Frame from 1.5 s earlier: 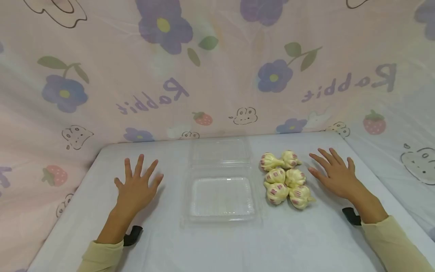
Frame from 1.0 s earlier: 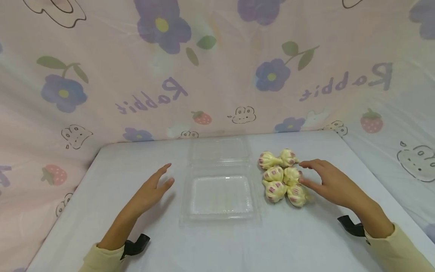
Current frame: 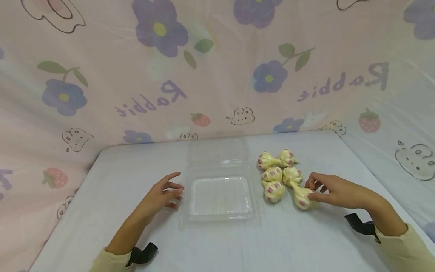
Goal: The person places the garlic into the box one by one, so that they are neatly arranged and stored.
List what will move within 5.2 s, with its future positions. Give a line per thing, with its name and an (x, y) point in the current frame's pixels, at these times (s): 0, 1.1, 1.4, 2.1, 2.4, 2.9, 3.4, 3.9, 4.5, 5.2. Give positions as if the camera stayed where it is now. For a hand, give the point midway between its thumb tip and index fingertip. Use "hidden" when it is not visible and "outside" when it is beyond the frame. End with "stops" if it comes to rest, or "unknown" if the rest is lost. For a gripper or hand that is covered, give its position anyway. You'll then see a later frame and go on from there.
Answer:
garlic bulb: (303, 198) (300, 197) (296, 209) (295, 207) (296, 207) (289, 192) (277, 183) (269, 177) (233, 176) (206, 177)
left hand: (183, 182) (184, 185) (185, 186) (185, 186) (185, 186) (186, 189) (187, 192) stops
right hand: (315, 195) (308, 199) (304, 202) (297, 210) (299, 208) (294, 193) (282, 186) (275, 178) (237, 178) (209, 179)

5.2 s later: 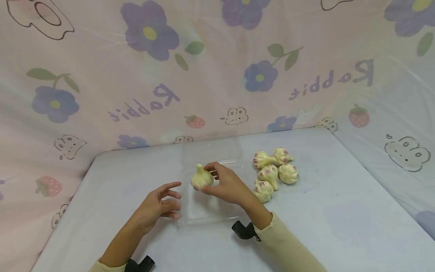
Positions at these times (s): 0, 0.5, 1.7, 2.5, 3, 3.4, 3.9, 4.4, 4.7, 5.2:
garlic bulb: (202, 178) (195, 180) (195, 184) stops
right hand: (204, 180) (197, 182) (200, 187) (201, 184) (210, 180) (243, 178) (261, 185) (268, 187) (270, 189) (274, 194)

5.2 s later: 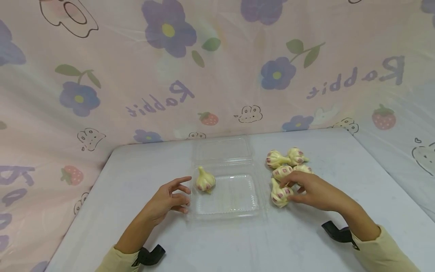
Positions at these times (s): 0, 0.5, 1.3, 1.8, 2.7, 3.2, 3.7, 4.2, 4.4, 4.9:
right hand: (287, 196) (287, 199) (285, 201) (282, 203) (284, 203) (282, 201) (285, 198) (287, 193) (287, 191) (289, 189)

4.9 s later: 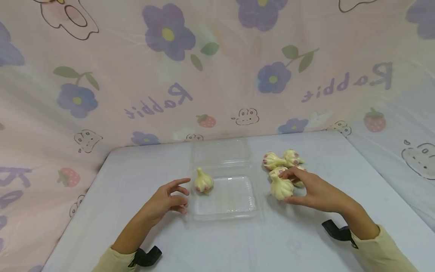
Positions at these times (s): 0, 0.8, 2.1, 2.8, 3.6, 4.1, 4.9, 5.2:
garlic bulb: (282, 187) (284, 184) (281, 178) (259, 174) (234, 174) (225, 178) stops
right hand: (285, 190) (288, 186) (287, 181) (265, 177) (238, 177) (227, 178) stops

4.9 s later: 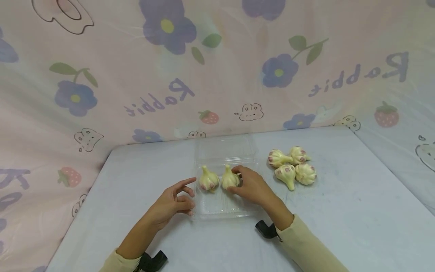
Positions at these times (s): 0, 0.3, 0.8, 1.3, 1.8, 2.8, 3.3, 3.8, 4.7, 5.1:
right hand: (232, 181) (233, 180) (234, 181) (234, 180) (242, 173) (290, 178) (292, 182) (294, 181) (301, 170) (294, 177)

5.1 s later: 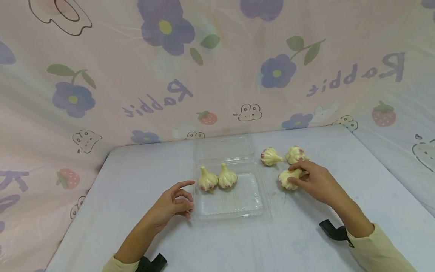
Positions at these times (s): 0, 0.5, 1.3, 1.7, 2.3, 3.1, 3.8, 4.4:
garlic bulb: (288, 180) (285, 180) (282, 182) (280, 183) (279, 183) (279, 182) (284, 175) (284, 175)
right hand: (293, 177) (288, 179) (284, 183) (284, 184) (283, 185) (285, 184) (289, 176) (290, 176)

